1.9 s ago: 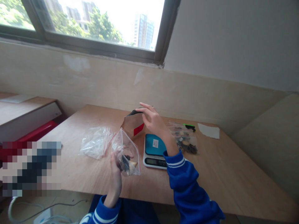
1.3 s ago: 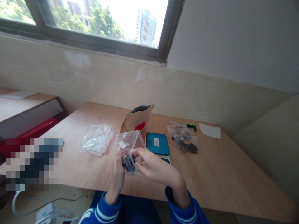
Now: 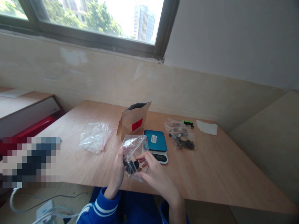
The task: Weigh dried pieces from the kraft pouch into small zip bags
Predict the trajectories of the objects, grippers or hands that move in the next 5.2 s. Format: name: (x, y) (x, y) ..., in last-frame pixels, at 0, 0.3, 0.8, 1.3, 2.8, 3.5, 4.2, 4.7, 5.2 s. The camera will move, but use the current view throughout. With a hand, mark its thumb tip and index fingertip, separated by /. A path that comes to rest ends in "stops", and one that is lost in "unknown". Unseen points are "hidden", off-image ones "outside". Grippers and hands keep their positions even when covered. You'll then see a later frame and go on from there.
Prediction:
clear zip bag: (135, 156) (134, 156) (133, 154) (133, 154) hidden (94, 146) (104, 146) (107, 148) (116, 148)
small dark dried piece: (136, 164) (137, 167) (135, 162) (135, 159) hidden (122, 158) (141, 101) hidden hidden
pale dried slice: hidden hidden hidden hidden hidden (93, 159) (103, 160) (105, 160) (112, 163)
right hand: (136, 174)/(136, 163) (136, 173)/(137, 163) (136, 169)/(134, 160) (138, 163)/(136, 154) (142, 122)/(140, 121) (124, 159)/(116, 158) (140, 104)/(139, 98) (139, 107)/(136, 104) (119, 148)/(116, 147)

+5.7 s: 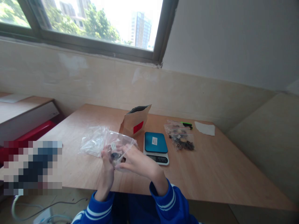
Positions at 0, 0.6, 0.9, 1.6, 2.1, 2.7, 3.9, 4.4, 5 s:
clear zip bag: (119, 149) (121, 152) (119, 149) (117, 141) (117, 142) (119, 143) (118, 143) (117, 143) (123, 145)
tan dried slice: hidden (126, 161) (134, 143) (138, 113) hidden hidden hidden hidden hidden
pale dried slice: (118, 164) (121, 163) (123, 162) (120, 157) (120, 158) (120, 157) (138, 105) hidden hidden
left hand: (103, 150)/(117, 142) (107, 146)/(119, 145) (105, 147)/(115, 145) (107, 145)/(117, 143) (107, 145)/(117, 141) (110, 146)/(118, 142) (106, 145)/(115, 141) (108, 145)/(116, 141) (116, 149)/(120, 148)
right hand: (115, 166)/(113, 153) (122, 167)/(117, 164) (129, 149)/(127, 144) (136, 115)/(137, 113) (142, 109)/(140, 103) (128, 153)/(127, 154) (139, 106)/(137, 107) (128, 136)/(125, 137) (123, 154)/(117, 155)

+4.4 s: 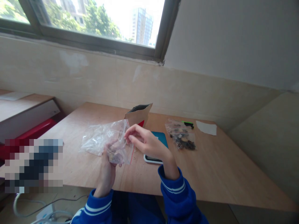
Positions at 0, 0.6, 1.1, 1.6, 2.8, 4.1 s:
clear zip bag: (118, 142) (124, 144) (127, 144) (129, 146) (101, 136) (93, 128)
left hand: (109, 144)/(117, 140) (117, 148)/(120, 147) (119, 148)/(122, 148) (118, 148)/(122, 148) (84, 144)/(103, 141) (90, 124)/(88, 126)
right hand: (129, 135)/(126, 137) (124, 154)/(118, 154) (123, 153)/(117, 153) (121, 162)/(115, 156) (142, 114)/(139, 109) (106, 159)/(103, 152)

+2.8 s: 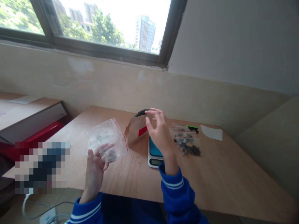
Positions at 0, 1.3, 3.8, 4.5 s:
clear zip bag: (107, 141) (99, 132) (105, 146) (105, 146)
clear zip bag: (189, 148) (189, 148) (199, 153) (142, 162)
left hand: (91, 148)/(108, 145) (96, 128)/(94, 130) (102, 139)/(103, 134) (131, 149)/(129, 161)
right hand: (147, 119)/(144, 114) (111, 163)/(108, 156) (198, 152)/(195, 150) (145, 162)/(138, 165)

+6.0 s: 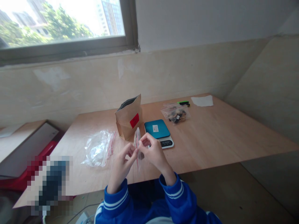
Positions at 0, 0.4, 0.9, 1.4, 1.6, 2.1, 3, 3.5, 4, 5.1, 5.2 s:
clear zip bag: (139, 147) (135, 148) (139, 149) (140, 145) (137, 144) (137, 144) (136, 144) (132, 145) (123, 144) stops
long dark dried piece: hidden hidden hidden hidden hidden hidden hidden (139, 140) (140, 105) hidden hidden
left hand: (139, 150)/(136, 157) (136, 150)/(134, 156) (125, 149)/(126, 158) unknown
right hand: (139, 142)/(141, 145) (136, 145)/(139, 146) (149, 137)/(152, 137) (151, 134)/(148, 135) (150, 136)/(142, 134) (137, 142)/(136, 133) (136, 143)/(137, 138) (136, 143)/(138, 140) (142, 107)/(145, 105) (131, 108)/(126, 108) (134, 110)/(127, 111)

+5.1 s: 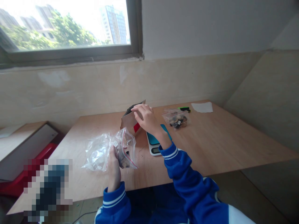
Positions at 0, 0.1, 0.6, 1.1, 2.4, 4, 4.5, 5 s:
clear zip bag: (125, 148) (125, 148) (126, 148) (127, 148) (122, 148) (119, 149) (105, 153) (110, 150)
broad dark dried slice: hidden hidden hidden (127, 154) (136, 103) hidden hidden hidden
brown dried pieces: hidden hidden hidden hidden hidden (127, 151) (133, 103) hidden
left hand: (113, 146)/(124, 146) (113, 145)/(123, 146) (116, 146)/(123, 141) (117, 145)/(124, 141) (110, 147)/(118, 143) unknown
right hand: (136, 112)/(131, 113) (139, 115)/(133, 115) (128, 153)/(121, 148) (127, 165)/(122, 154) (134, 103)/(134, 102) (126, 155)/(125, 157) (136, 103)/(134, 102) (136, 117)/(131, 116)

